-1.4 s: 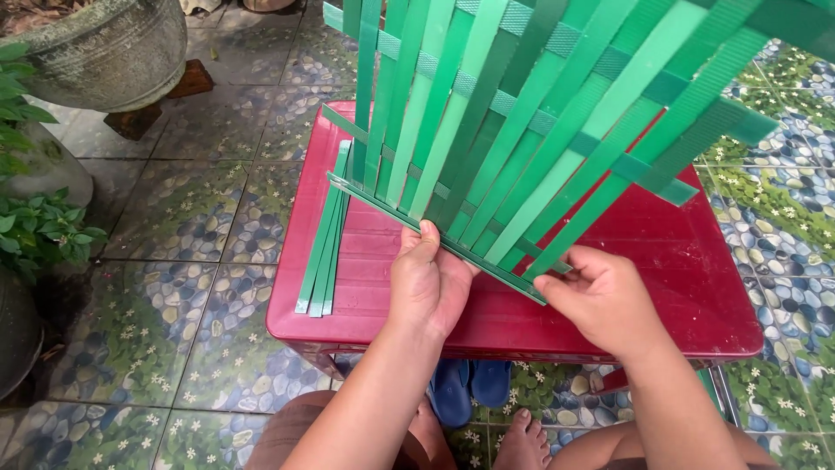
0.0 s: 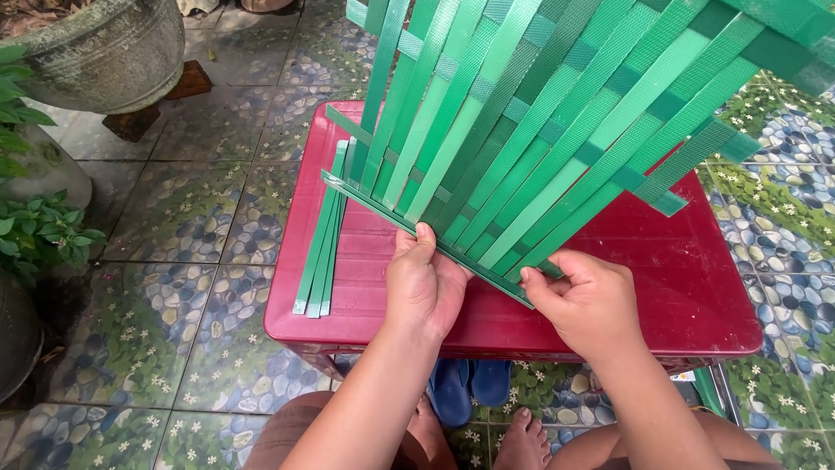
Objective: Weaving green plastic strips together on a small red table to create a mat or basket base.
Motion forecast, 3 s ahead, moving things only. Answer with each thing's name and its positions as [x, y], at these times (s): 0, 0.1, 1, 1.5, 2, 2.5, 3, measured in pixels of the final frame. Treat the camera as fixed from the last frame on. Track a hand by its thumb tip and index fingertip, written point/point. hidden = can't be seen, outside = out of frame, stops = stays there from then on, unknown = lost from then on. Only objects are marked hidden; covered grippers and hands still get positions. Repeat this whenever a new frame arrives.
woven green plastic strip mat: [528, 120] [528, 122] [538, 127] [538, 115] [563, 163] [535, 142] [541, 165]
left hand: [421, 222]/[425, 213] [422, 223]/[426, 213] [426, 223]/[431, 214] [443, 222]/[448, 208] [556, 329]/[557, 326] [392, 201]/[394, 172] [399, 215]/[407, 231]
right hand: [530, 272]/[532, 277] [532, 271]/[530, 276] [533, 284]/[531, 285] [550, 263]/[548, 232] [624, 231]/[624, 217] [618, 241]/[607, 222] [602, 243]/[600, 246]

